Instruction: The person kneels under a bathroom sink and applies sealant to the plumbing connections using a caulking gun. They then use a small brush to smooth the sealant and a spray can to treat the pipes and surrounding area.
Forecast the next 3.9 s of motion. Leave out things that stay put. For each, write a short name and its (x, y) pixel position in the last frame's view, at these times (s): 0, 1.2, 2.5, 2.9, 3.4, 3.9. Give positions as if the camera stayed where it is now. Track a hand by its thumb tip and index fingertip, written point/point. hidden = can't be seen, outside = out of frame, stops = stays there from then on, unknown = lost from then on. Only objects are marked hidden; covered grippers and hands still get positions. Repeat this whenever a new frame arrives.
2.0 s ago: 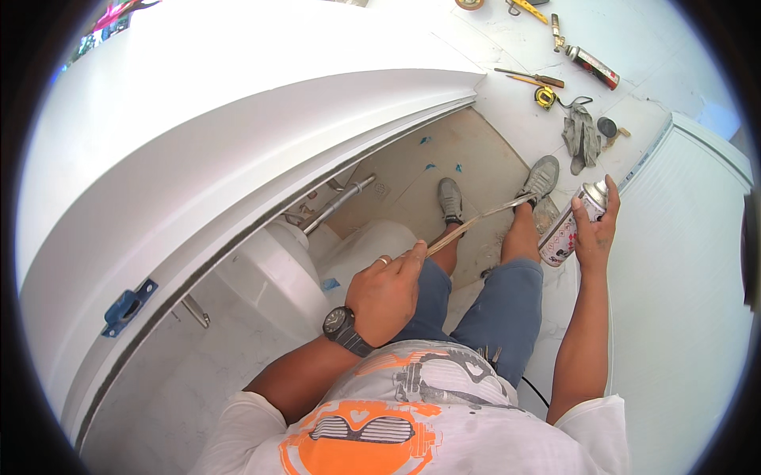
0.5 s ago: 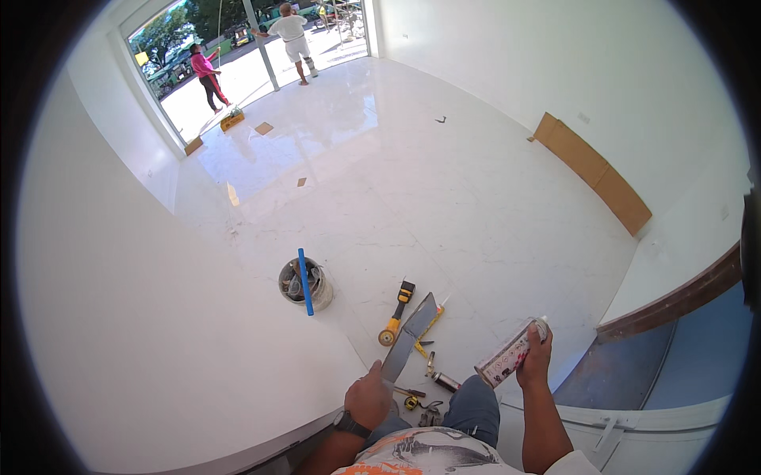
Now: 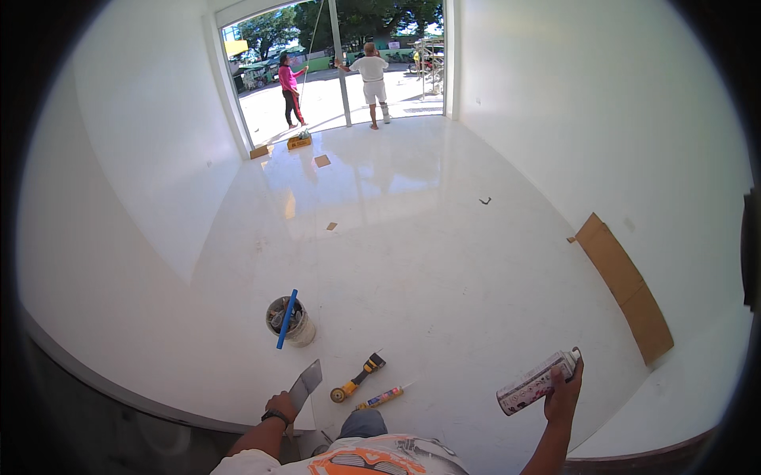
white spray paint can: (537, 382) (539, 205) (688, 340) (686, 297) (635, 289) (670, 341)
paint-coated cardboard strip: (304, 386) (450, 358) outside outside outside outside
left hand: (290, 407)/(285, 400) (464, 391)/(444, 385) outside outside outside outside
right hand: (554, 369)/(574, 351) (559, 162)/(523, 170) unknown

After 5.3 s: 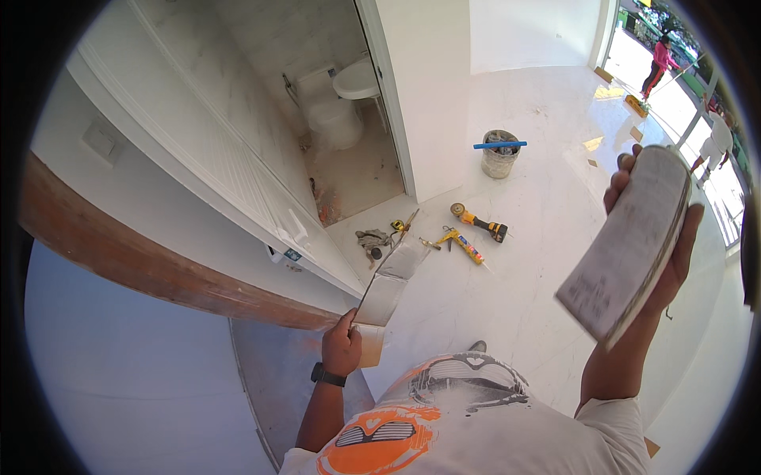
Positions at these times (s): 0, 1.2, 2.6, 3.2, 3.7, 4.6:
white spray paint can: (627, 246) (517, 166) (512, 212) stops
paint-coated cardboard strip: (383, 299) (460, 200) (502, 158) (508, 137) (513, 146) (513, 146)
left hand: (356, 325)/(356, 305) (445, 221)/(444, 217) (487, 175)/(486, 172) (494, 148)/(495, 150) (501, 254)/(498, 256) (382, 260)/(372, 253)
right hand: (705, 201)/(645, 142) (519, 161)/(528, 156) (531, 255)/(538, 255) (547, 266)/(553, 269) (535, 255)/(537, 259) (466, 300)/(468, 302)

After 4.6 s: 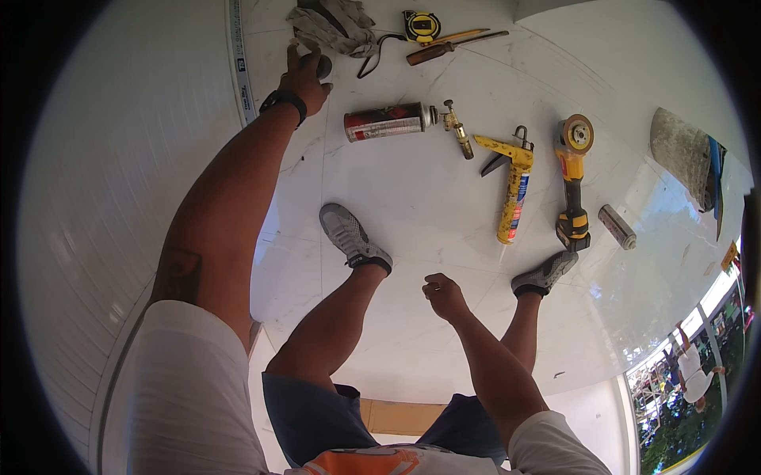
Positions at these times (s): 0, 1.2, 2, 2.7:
white spray paint can: (616, 227) (616, 227) (618, 223) (657, 273)
black spray can cap: (322, 67) (631, 244) (621, 235) (655, 275)
left hand: (326, 81)/(315, 52) (538, 339)/(547, 315) (539, 354)/(543, 331) (335, 436)/(319, 427)
right hand: (426, 287)/(428, 280) (616, 252)/(630, 236) (609, 240)/(617, 230) (619, 345)/(622, 327)

